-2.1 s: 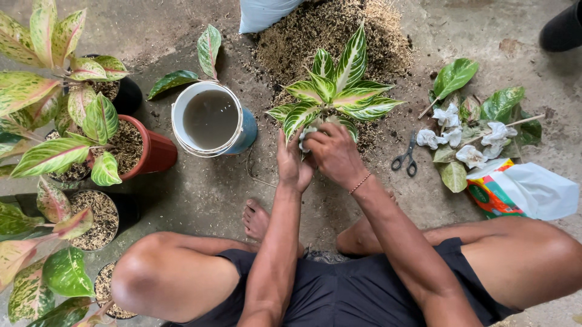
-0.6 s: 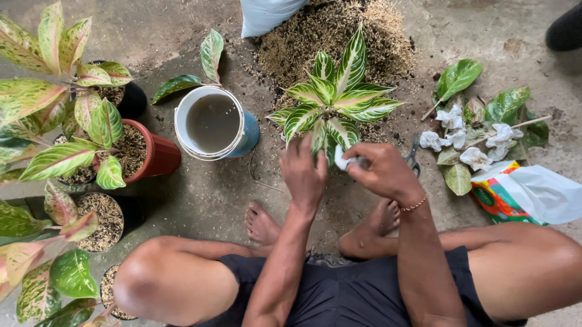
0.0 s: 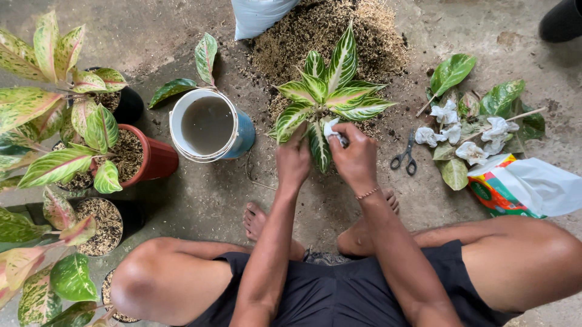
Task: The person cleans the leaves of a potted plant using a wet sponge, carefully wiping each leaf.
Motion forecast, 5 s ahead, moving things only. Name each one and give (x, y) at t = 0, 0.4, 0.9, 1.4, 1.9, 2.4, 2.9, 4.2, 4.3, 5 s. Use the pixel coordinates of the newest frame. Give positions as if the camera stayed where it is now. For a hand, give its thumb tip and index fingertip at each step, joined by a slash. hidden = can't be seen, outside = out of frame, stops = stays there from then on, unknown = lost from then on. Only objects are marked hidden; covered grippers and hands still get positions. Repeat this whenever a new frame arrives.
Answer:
crumpled white wet wipe: (332, 130) (310, 125) (302, 138) (302, 169) (377, 154) (374, 152) (368, 152) (294, 137) (295, 135) (282, 155)
left hand: (309, 147)/(311, 128) (305, 146)/(302, 129) (275, 137)/(299, 130) (277, 138)/(300, 129) (300, 139)/(294, 139) (312, 152)/(310, 150) (301, 168)/(301, 162) (284, 162)/(287, 143) (282, 164)/(287, 143) (279, 164)/(285, 138)
right hand: (333, 146)/(331, 137) (309, 131)/(307, 125) (310, 148)/(301, 140) (310, 175)/(299, 170) (390, 162)/(384, 152) (386, 159)/(381, 149) (378, 160)/(374, 149) (301, 148)/(297, 140) (299, 145)/(296, 137) (286, 168)/(279, 160)

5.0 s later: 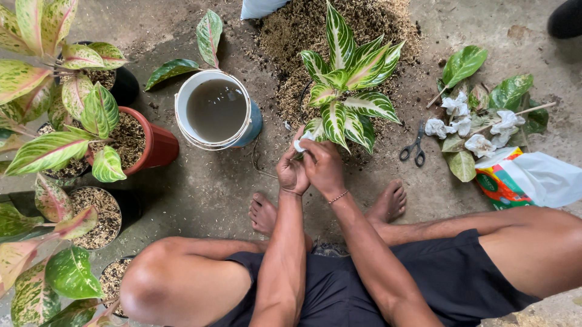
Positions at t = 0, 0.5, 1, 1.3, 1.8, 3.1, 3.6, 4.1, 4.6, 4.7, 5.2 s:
crumpled white wet wipe: (301, 144) (297, 165) (316, 134) (321, 137) (317, 126) (343, 164) (329, 149) (314, 133) (317, 160) (335, 149) (318, 144)
left hand: (297, 153)/(303, 126) (295, 149)/(306, 126) (304, 156)/(308, 130) (303, 155)/(309, 130) (304, 151)/(308, 131) (345, 161)/(331, 137) (313, 144)/(318, 126) (308, 134)/(323, 129) (313, 143)/(314, 126) (312, 140)/(312, 125) (308, 133)/(313, 124)
right hand: (304, 158)/(298, 149) (305, 172)/(297, 166) (323, 141)/(319, 139) (324, 147)/(324, 159) (320, 138)/(317, 130) (344, 162)/(341, 156) (327, 137)/(336, 124) (318, 150)/(312, 139) (324, 161)/(316, 158) (336, 152)/(330, 145) (318, 155)/(316, 147)

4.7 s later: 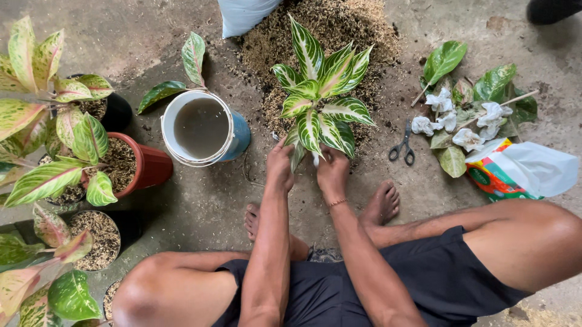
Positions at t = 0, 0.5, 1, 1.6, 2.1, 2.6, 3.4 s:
crumpled white wet wipe: (316, 157) (300, 153) (316, 157) (343, 196) (370, 182) (412, 150) (313, 147)
left hand: (294, 150)/(294, 135) (289, 143)/(294, 134) (296, 151)/(297, 136) (274, 150)/(271, 143) (296, 143)/(302, 144) (300, 162)/(303, 158) (325, 159)/(316, 132)
right hand: (318, 159)/(312, 153) (300, 164)/(298, 156) (314, 160)/(309, 160) (349, 199)/(339, 194) (380, 185)/(373, 177) (425, 155)/(422, 145) (325, 152)/(319, 154)

